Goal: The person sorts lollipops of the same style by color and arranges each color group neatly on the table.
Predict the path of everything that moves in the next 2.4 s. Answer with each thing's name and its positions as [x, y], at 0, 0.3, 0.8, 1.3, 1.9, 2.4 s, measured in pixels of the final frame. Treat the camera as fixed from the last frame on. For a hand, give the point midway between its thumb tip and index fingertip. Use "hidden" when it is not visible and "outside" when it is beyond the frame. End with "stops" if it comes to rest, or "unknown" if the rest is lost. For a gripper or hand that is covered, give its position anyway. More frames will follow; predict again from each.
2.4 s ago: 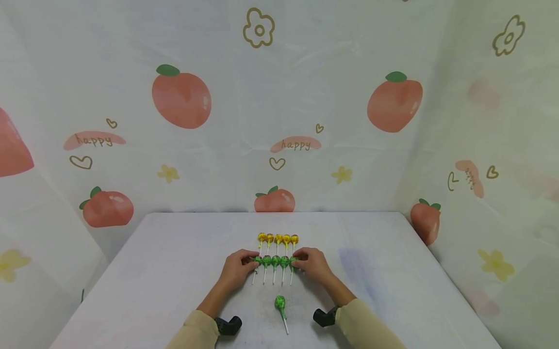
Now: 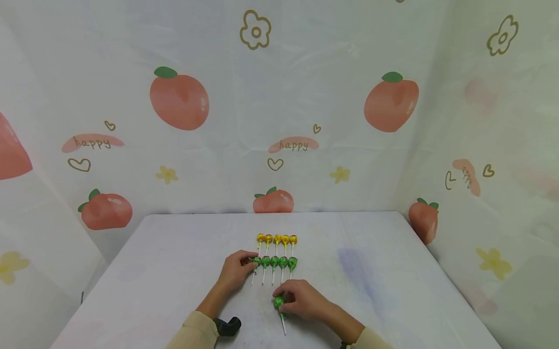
green lollipop: [279, 308] [280, 309] [290, 290] [302, 268] stops
right hand: [273, 307] [273, 308] [284, 289] [298, 265] stops

